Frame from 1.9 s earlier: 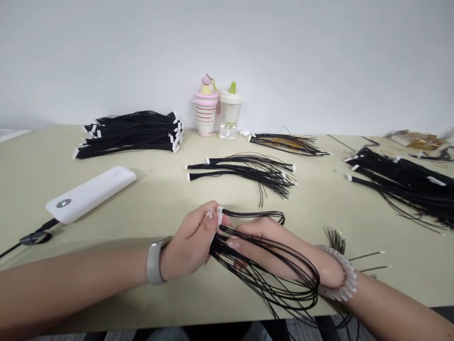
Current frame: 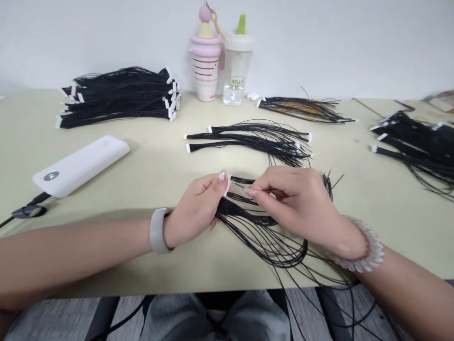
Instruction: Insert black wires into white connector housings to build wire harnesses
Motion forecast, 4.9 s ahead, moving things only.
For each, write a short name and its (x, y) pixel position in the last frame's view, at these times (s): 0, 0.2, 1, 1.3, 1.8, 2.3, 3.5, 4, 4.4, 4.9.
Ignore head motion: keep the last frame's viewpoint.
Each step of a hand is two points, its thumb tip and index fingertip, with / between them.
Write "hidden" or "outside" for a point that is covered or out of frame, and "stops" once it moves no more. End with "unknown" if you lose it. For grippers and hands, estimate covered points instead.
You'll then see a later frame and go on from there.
black wire harness with white connector: (259, 223) (259, 222) (261, 225) (261, 225) (259, 202) (263, 207) (270, 227) (266, 212) (263, 213) (263, 222)
left hand: (228, 173)/(232, 199) (228, 173)/(232, 199) (234, 180)/(230, 205) (235, 180)/(230, 207) (213, 165)/(219, 183) (217, 167)/(222, 182) (228, 176)/(231, 196) (228, 170)/(229, 188) (227, 171)/(229, 189) (230, 175)/(228, 200)
right hand: (254, 191)/(255, 200) (255, 190)/(256, 200) (255, 191)/(252, 197) (250, 192)/(251, 191) (279, 201)/(313, 205) (273, 214)/(288, 221) (242, 210)/(240, 215) (316, 173)/(317, 176) unknown

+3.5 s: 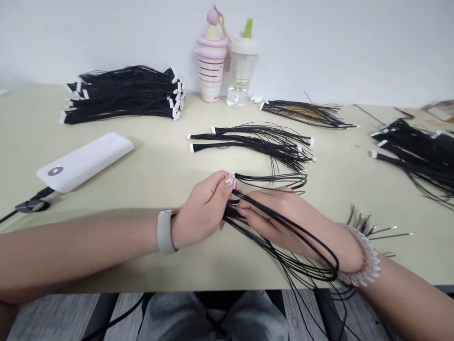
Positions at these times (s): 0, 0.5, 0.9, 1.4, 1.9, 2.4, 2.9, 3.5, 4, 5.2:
black wire harness with white connector: (273, 227) (268, 213) (266, 214) (265, 223) (266, 226) (268, 229) (272, 233) (273, 237) (272, 225) (280, 225)
left hand: (233, 177)/(234, 196) (232, 171)/(232, 188) (231, 172)/(232, 189) (234, 176)/(231, 200) (238, 177)/(230, 201) (242, 183)/(232, 205) (245, 193)/(235, 208) (245, 200)/(233, 212) (242, 187)/(233, 205) (235, 179)/(230, 197)
right hand: (245, 211)/(243, 216) (319, 176)/(320, 179) unknown

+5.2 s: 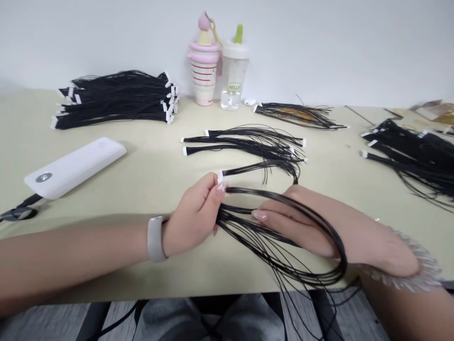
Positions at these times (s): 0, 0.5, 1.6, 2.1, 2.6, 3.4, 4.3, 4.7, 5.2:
black wire harness with white connector: (270, 227) (269, 238) (257, 212) (258, 210) (258, 210) (256, 221) (258, 227) (258, 229) (259, 205)
left hand: (224, 182)/(221, 200) (225, 194)/(224, 208) (222, 176)/(220, 194) (223, 175)/(221, 195) (220, 174)/(221, 194) (225, 180)/(218, 204) (229, 187)/(220, 208) (233, 189)/(223, 208) (215, 171)/(217, 191)

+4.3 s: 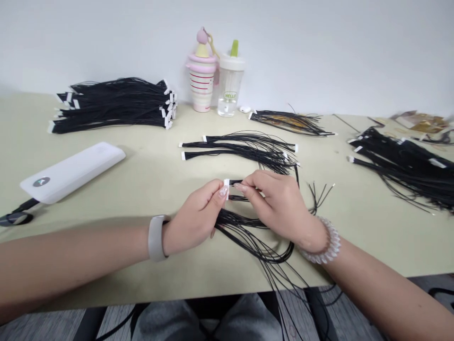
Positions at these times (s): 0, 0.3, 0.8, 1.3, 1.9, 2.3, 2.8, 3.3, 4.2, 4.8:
black wire harness with white connector: (255, 227) (256, 230) (256, 207) (260, 216) (264, 224) (265, 224) (262, 223) (260, 215) (255, 225) (254, 225)
left hand: (229, 190)/(220, 210) (232, 192)/(222, 210) (215, 175)/(217, 194) (217, 179)/(217, 198) (222, 184)/(216, 205) (223, 185)/(216, 204) (222, 183)/(218, 202) (222, 182)/(218, 202) (226, 187)/(219, 207) (226, 187)/(217, 207)
right hand: (243, 188)/(246, 193) (242, 191)/(241, 196) (262, 188)/(291, 182) (248, 213)/(260, 224) (233, 216)/(242, 231) (235, 217)/(242, 232) (250, 208)/(254, 219) (374, 122)/(378, 95) (248, 187)/(251, 194) (249, 187)/(248, 193)

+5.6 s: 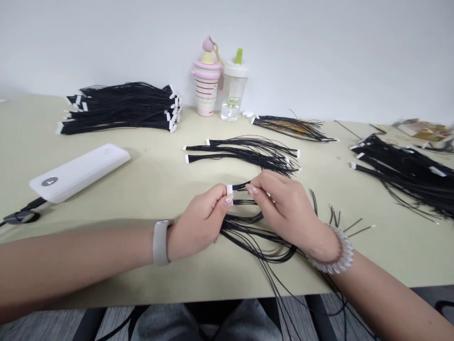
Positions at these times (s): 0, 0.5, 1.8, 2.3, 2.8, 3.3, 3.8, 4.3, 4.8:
black wire harness with white connector: (258, 230) (258, 235) (265, 231) (265, 232) (257, 212) (256, 221) (255, 226) stops
left hand: (233, 195)/(223, 213) (233, 201)/(225, 217) (220, 191)/(222, 203) (224, 188)/(221, 206) (222, 179)/(224, 195) (224, 183)/(221, 205) (226, 186)/(219, 208) (227, 189)/(221, 212) (227, 188)/(223, 208)

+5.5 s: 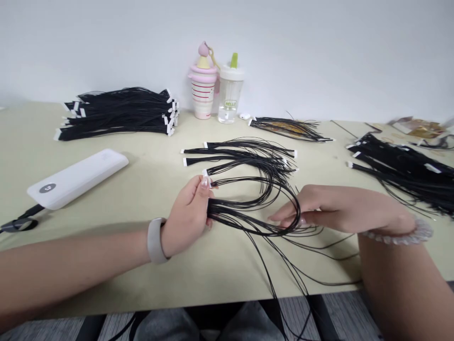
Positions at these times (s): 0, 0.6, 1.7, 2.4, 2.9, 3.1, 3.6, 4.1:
black wire harness with white connector: (253, 208) (261, 226) (256, 227) (258, 231) (259, 233) (259, 233) (259, 235) (260, 238)
left hand: (212, 178)/(215, 193) (221, 187)/(219, 204) (224, 190)/(220, 210) (230, 195)/(219, 213) (231, 198)/(218, 213) (231, 200)/(217, 216) (230, 204)/(219, 219) (232, 207)/(226, 221)
right hand: (295, 220)/(275, 232) (239, 219)/(246, 226) (255, 186)/(257, 191) (255, 189)/(262, 197) (255, 194)/(262, 205) (253, 193)/(256, 202) (250, 198)/(252, 205) (249, 199)/(248, 207)

